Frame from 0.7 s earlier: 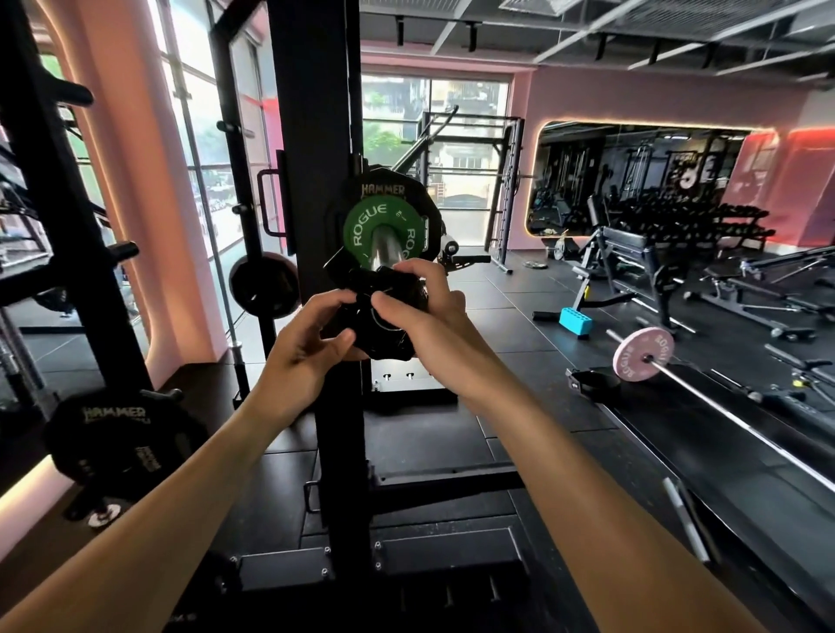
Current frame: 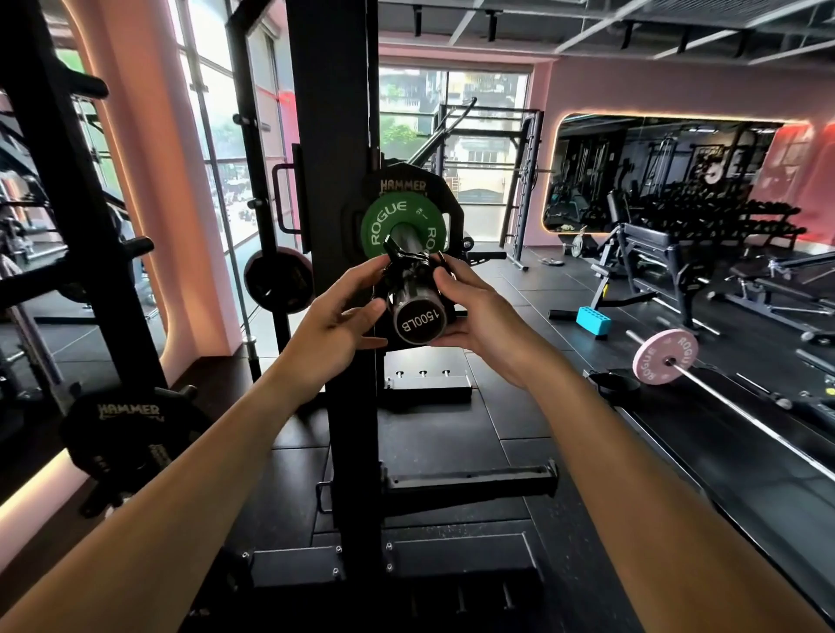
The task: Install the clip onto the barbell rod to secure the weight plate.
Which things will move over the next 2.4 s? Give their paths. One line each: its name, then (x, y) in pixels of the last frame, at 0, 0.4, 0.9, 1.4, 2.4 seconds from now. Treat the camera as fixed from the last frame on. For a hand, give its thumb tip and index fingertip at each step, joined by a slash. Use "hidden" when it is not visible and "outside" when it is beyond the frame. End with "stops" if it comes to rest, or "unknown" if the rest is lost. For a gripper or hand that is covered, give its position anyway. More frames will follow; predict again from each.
black barbell collar clip: (412, 298) (409, 266) (403, 242) (405, 235) (405, 232)
left hand: (382, 301)/(393, 254) (381, 277)/(379, 241) (382, 248)/(387, 228) (399, 220)/(400, 207) (390, 230)/(390, 221)
right hand: (432, 270)/(423, 253) (423, 252)/(418, 240) (415, 230)/(418, 224) (426, 257)/(418, 262) (429, 207)/(422, 237)

